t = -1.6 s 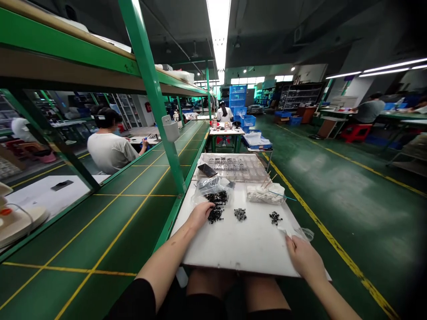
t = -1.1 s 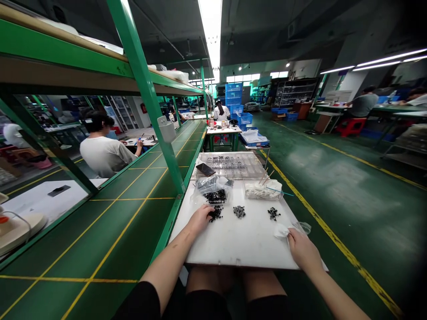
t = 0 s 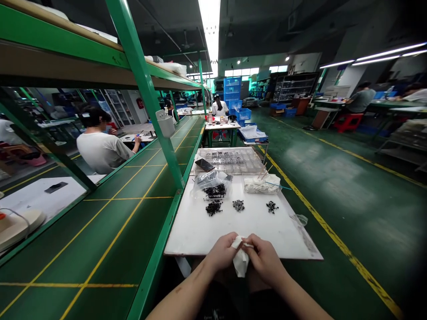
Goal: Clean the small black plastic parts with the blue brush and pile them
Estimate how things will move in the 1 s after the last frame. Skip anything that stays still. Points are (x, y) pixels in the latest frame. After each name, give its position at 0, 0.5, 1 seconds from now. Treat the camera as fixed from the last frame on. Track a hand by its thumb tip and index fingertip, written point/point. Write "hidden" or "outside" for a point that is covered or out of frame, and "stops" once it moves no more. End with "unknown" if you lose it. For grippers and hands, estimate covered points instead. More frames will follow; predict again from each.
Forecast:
white cloth: (240, 256) (297, 229) (290, 231)
left hand: (245, 244)/(244, 242) (211, 212)/(209, 207) (215, 210)/(214, 205)
right hand: (243, 243)/(245, 251) (292, 228)/(296, 232) (287, 236)/(285, 230)

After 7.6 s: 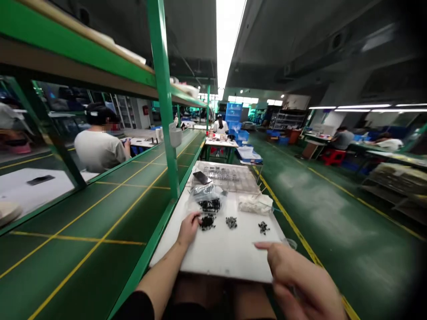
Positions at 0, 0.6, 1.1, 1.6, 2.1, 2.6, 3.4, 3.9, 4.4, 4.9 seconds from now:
thin blue brush: hidden (272, 209) (272, 209) (272, 209) (272, 209) (270, 209) (260, 202) (250, 210) (249, 211) (246, 210)
small black plastic rod part: hidden (234, 219) (228, 216) (231, 216) (230, 219) (227, 216) (225, 212) stops
left hand: (200, 214)/(198, 211) (232, 215)/(235, 218) (228, 212)/(230, 213) (228, 212)/(229, 216) (231, 219)/(230, 223) (228, 215)/(226, 221) (226, 211)/(225, 217) (223, 210)/(223, 212) stops
right hand: (267, 288)/(269, 301) (240, 218)/(242, 223) (232, 220)/(230, 215) (234, 219)/(232, 216) (232, 219)/(229, 217) (279, 208)/(291, 212) (269, 202)/(271, 203) (259, 205)/(259, 206) stops

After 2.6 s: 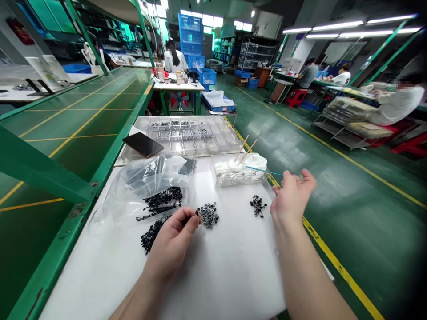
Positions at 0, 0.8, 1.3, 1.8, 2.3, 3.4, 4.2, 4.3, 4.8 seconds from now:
thin blue brush: (264, 172) (254, 168) (242, 187) (241, 189) (237, 189) (266, 170) (262, 174) stops
small black plastic rod part: (197, 213) (192, 209) (186, 208) (188, 209) (189, 210) (187, 210) (190, 210) (190, 210) (206, 219)
left hand: (198, 213)/(198, 220) (192, 210)/(193, 216) (185, 211)/(187, 214) (187, 212)/(189, 215) (187, 213)/(189, 215) (187, 212)/(186, 215) (190, 211)/(190, 215) (190, 212)/(190, 214) (203, 222)/(204, 224)
right hand: (285, 171)/(302, 173) (275, 168)/(276, 167) (259, 180)/(258, 180) (256, 181)/(255, 181) (253, 182)/(252, 182) (286, 167)/(291, 174) (222, 222)/(220, 225) (223, 221)/(221, 226) (216, 211)/(212, 210)

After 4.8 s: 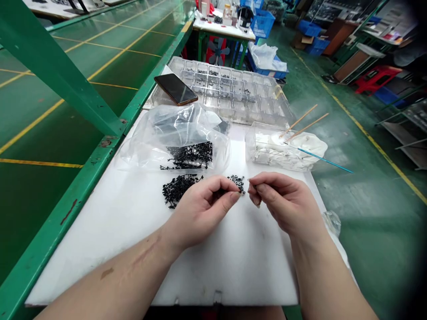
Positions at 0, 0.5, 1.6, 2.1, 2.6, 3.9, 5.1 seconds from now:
thin blue brush: (325, 161) (325, 161) (325, 161) (325, 161) hidden (294, 172) (287, 174)
small black plastic rod part: (242, 192) (243, 193) (246, 196) (233, 192) (233, 188) (237, 192) (236, 191)
left hand: (238, 194)/(238, 197) (242, 198)/(242, 199) (245, 202)/(242, 203) (243, 193)/(235, 192) (235, 189)/(229, 197) (236, 193)/(235, 199) (237, 195)/(235, 200)
right hand: (256, 187)/(251, 184) (251, 194)/(253, 188) (249, 199)/(253, 197) (231, 206)/(233, 207) unknown

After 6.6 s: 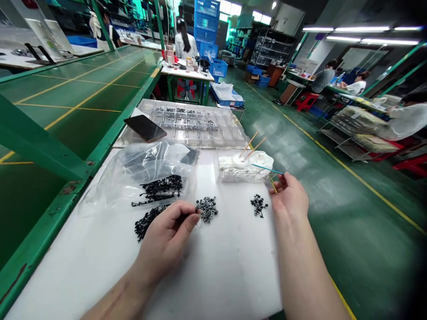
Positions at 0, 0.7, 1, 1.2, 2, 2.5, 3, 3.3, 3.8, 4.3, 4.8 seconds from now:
small black plastic rod part: (198, 211) (201, 209) (204, 211) (206, 212) (216, 217) (216, 218) (217, 215) (236, 206) (242, 203) (248, 200) (248, 200)
small black plastic rod part: hidden hidden hidden hidden hidden hidden hidden hidden (199, 218) (204, 211) (203, 215)
left hand: (196, 212)/(198, 218) (197, 212)/(197, 215) (199, 213)/(198, 218) (200, 215)/(200, 219) (207, 224)/(209, 229) (201, 223)/(211, 222) (197, 212)/(198, 201) (195, 211)/(203, 201) (203, 212)/(208, 203) (201, 205)/(202, 210) (208, 216)/(201, 214)
right hand: (285, 171)/(288, 177) (220, 213)/(219, 213) (220, 214)/(220, 216) (220, 209)/(221, 210) (211, 224)/(210, 218) (208, 225)/(207, 218) (213, 218)/(218, 218) (235, 205)/(239, 207) (209, 222)/(201, 215) (210, 213)/(205, 215) (199, 222)/(203, 222)

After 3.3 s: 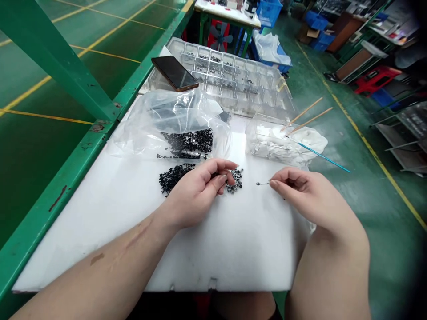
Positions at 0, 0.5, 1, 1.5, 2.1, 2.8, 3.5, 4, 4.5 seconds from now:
thin blue brush: (324, 158) (324, 158) (324, 158) (324, 158) (324, 158) (316, 152) (312, 154) (311, 152) (295, 164)
small black plastic rod part: (264, 184) (271, 182) (279, 180) stops
small black plastic rod part: hidden (229, 185) (239, 178) (238, 182) (222, 185) (231, 183) (232, 180) (231, 173) (231, 169)
left hand: (225, 177)/(236, 168) (236, 180)/(241, 172) (239, 171)/(234, 177) (249, 184)/(235, 181) (232, 187)/(234, 191) (236, 182)/(230, 188) (238, 180)/(226, 186) (235, 176)/(226, 181) (233, 173)/(229, 177)
right hand: (269, 182)/(271, 185) (240, 191)/(234, 182) (246, 183)/(240, 182) (235, 189)/(233, 191) (238, 196)/(231, 187) (338, 162)/(360, 156) (353, 152)/(345, 164) (366, 153)/(358, 159) (339, 157)/(333, 162)

